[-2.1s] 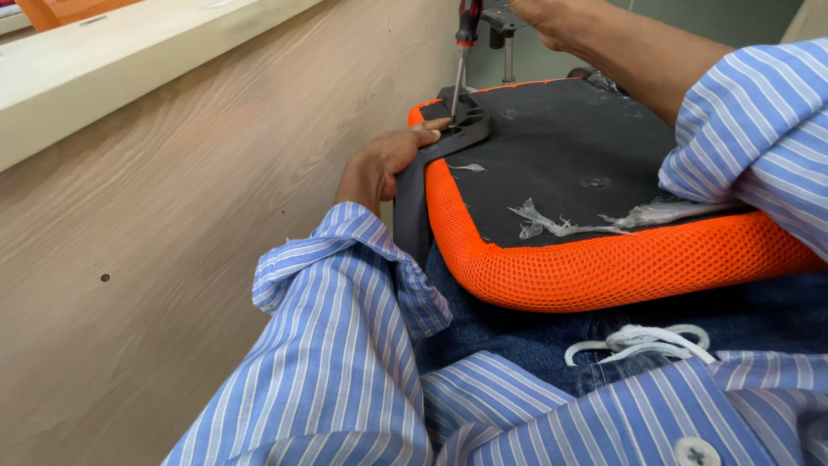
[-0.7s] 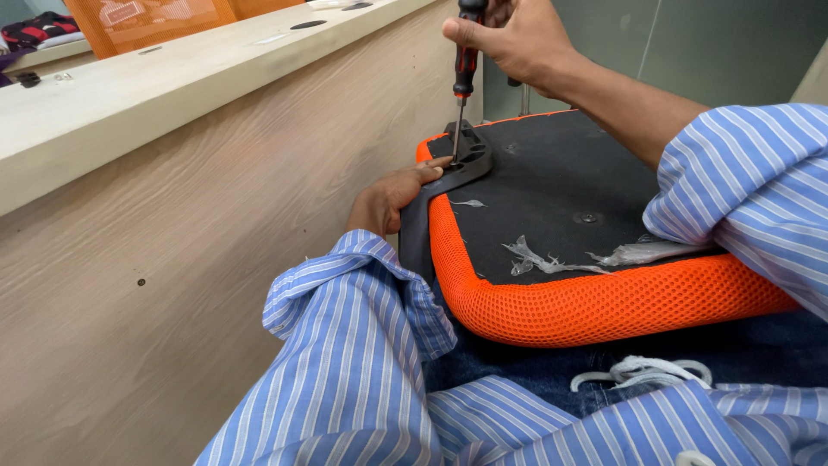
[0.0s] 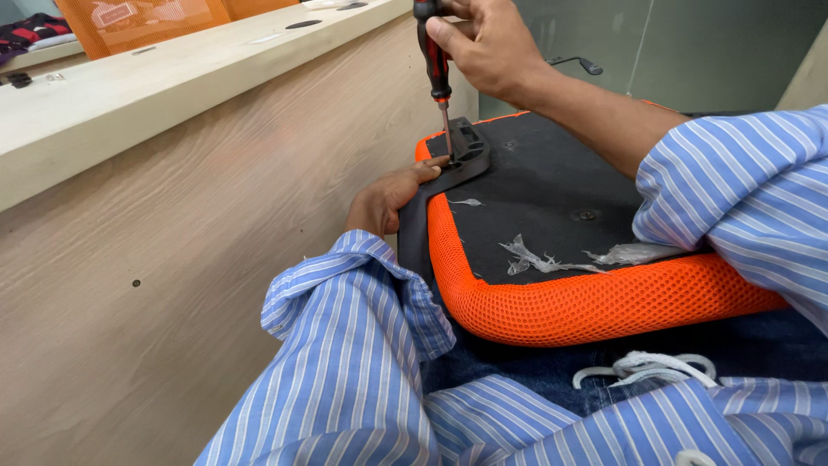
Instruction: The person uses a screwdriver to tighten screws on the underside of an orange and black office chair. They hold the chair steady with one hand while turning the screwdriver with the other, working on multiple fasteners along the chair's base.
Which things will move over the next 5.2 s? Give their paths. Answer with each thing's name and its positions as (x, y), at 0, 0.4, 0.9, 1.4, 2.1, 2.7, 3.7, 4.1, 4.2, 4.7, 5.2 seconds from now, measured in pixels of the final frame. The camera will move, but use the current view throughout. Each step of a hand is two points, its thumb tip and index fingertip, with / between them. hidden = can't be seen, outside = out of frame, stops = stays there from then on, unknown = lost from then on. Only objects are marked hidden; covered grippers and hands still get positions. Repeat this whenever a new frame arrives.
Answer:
red and black screwdriver: (439, 78) (453, 75) (447, 80) (447, 78) (471, 76) (494, 70) (501, 71) (521, 92) (518, 91) (468, 93) (457, 103)
left hand: (435, 168)/(448, 159) (435, 167)/(449, 157) (435, 167)/(447, 158) (436, 164)/(449, 156) (445, 167)/(461, 154) (478, 151)/(467, 147) (470, 147)/(463, 141) (472, 155)/(463, 147) (472, 157)/(462, 150) (467, 164)/(457, 164) (465, 166)/(455, 165)
right hand: (428, 25)/(424, 12) (450, 15)/(450, 15) (446, 17)/(440, 30) (446, 15)/(437, 20) (476, 32)/(474, 20) (506, 40)/outside (529, 39)/(515, 39) (548, 85)/(574, 19) (540, 91)/(564, 26) (463, 110)/(477, 21) (443, 120)/(454, 32)

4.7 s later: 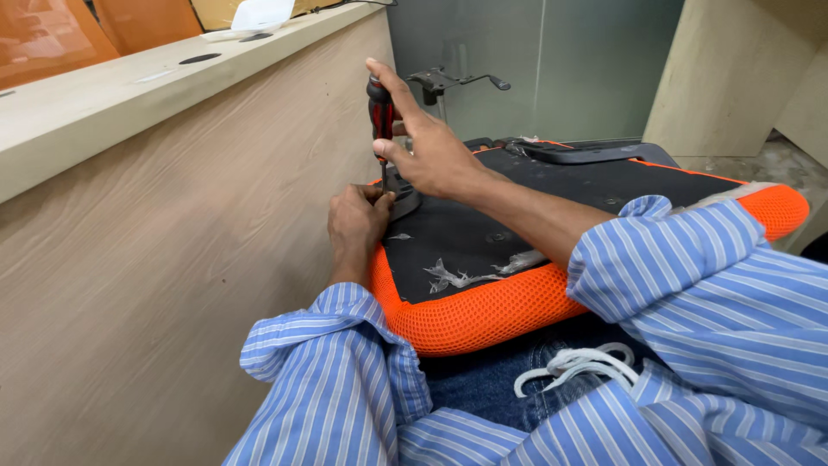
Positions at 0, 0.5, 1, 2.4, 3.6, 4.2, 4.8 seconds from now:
red and black screwdriver: (382, 129) (371, 140) (374, 141) (393, 144) (381, 126) stops
right hand: (379, 146)/(380, 63) (360, 156)/(359, 75) (366, 159)/(365, 77) (397, 124)/(391, 120) (384, 133)/(403, 59) (383, 142)/(401, 60) (384, 142)/(406, 61)

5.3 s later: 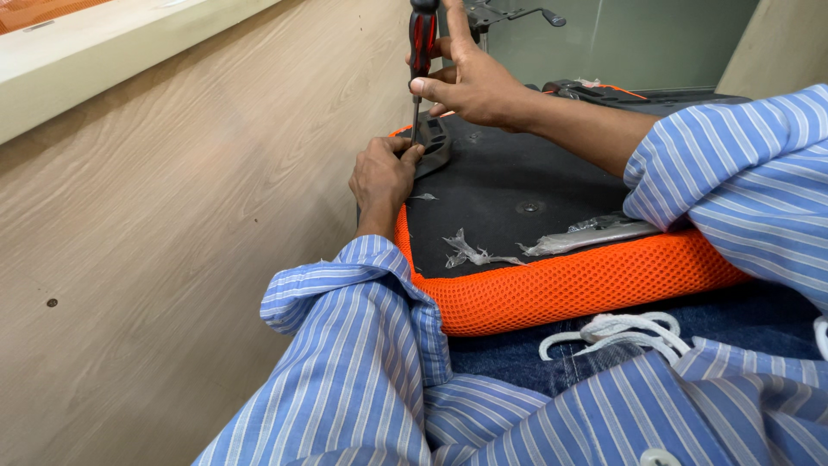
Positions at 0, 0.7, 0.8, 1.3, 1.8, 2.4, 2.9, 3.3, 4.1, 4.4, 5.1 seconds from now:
red and black screwdriver: (419, 66) (421, 63) (420, 66) (402, 73) (405, 69) (396, 75) (401, 72) (403, 69) (410, 70) (394, 74) (407, 66)
right hand: (420, 86)/outside (424, 79)/outside (417, 83)/(417, 44) (398, 101)/(402, 76) (403, 93)/(410, 69) (394, 99)/(384, 66) (396, 100)/(390, 68) (398, 98)/(392, 69) (399, 99)/(398, 70) (397, 95)/(377, 65) (400, 92)/(396, 62)

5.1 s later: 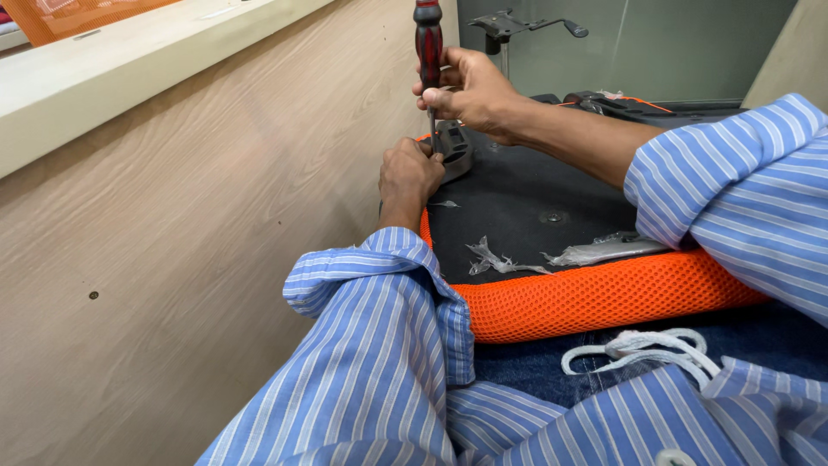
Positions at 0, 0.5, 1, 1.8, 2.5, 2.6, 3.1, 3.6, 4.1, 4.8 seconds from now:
right hand: (423, 99)/(420, 70) (416, 90)/(409, 66) (424, 91)/(419, 55) (421, 98)/(430, 64) (414, 98)/(408, 60) (421, 96)/(421, 62) (418, 102)/(424, 75) (412, 118)/(430, 80) (417, 99)/(422, 69) (418, 104)/(432, 66)

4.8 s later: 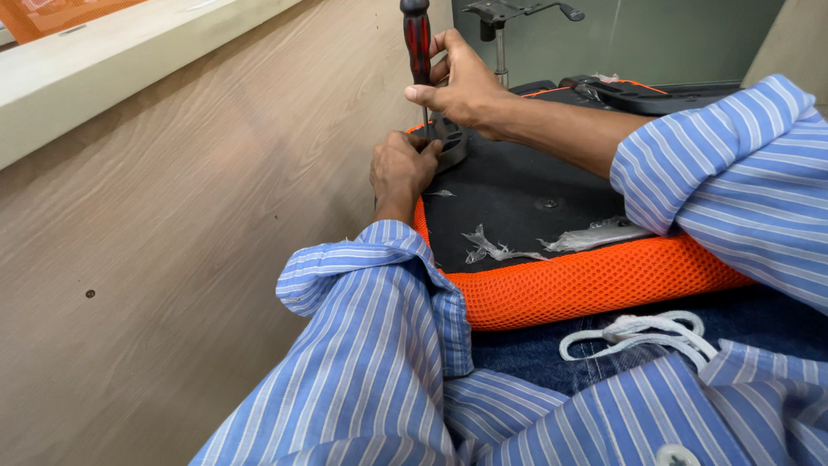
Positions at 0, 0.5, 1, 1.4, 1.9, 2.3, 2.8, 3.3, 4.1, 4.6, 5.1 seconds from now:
red and black screwdriver: (420, 67) (415, 71) (416, 70) (434, 67) (413, 72) (411, 77) (438, 71) (417, 75) (415, 79) (415, 74) (407, 80)
right hand: (412, 96)/(426, 57) (401, 101)/(404, 72) (410, 98)/(410, 66) (417, 85)/(409, 56) (406, 101)/(398, 71) (405, 105)/(397, 68) (421, 97)/(424, 59) (397, 106)/(403, 77) (412, 91)/(407, 64) (414, 93)/(413, 57) (403, 116)/(416, 84)

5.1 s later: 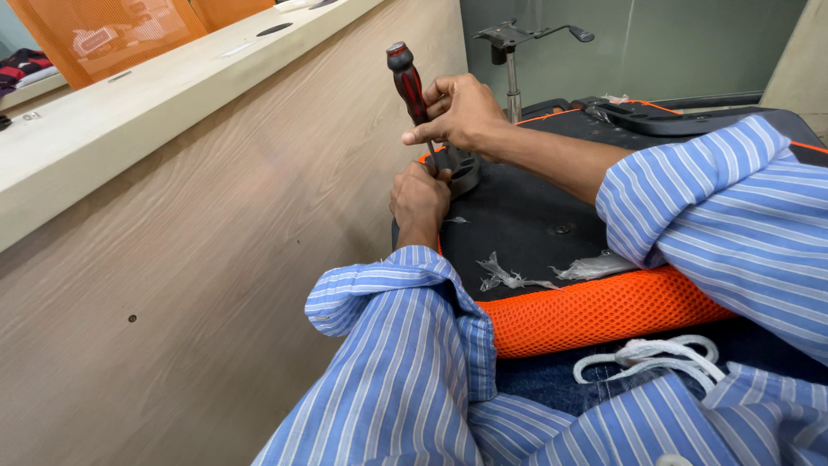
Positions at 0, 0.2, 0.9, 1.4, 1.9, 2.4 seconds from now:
red and black screwdriver: (417, 109) (431, 103) (428, 105) (434, 102) (426, 115) (430, 108)
right hand: (413, 143)/(425, 112) (412, 124)/(404, 93) (401, 129)/(408, 87) (415, 97)/(430, 56) (414, 95)/(388, 56) (407, 84)/(413, 46)

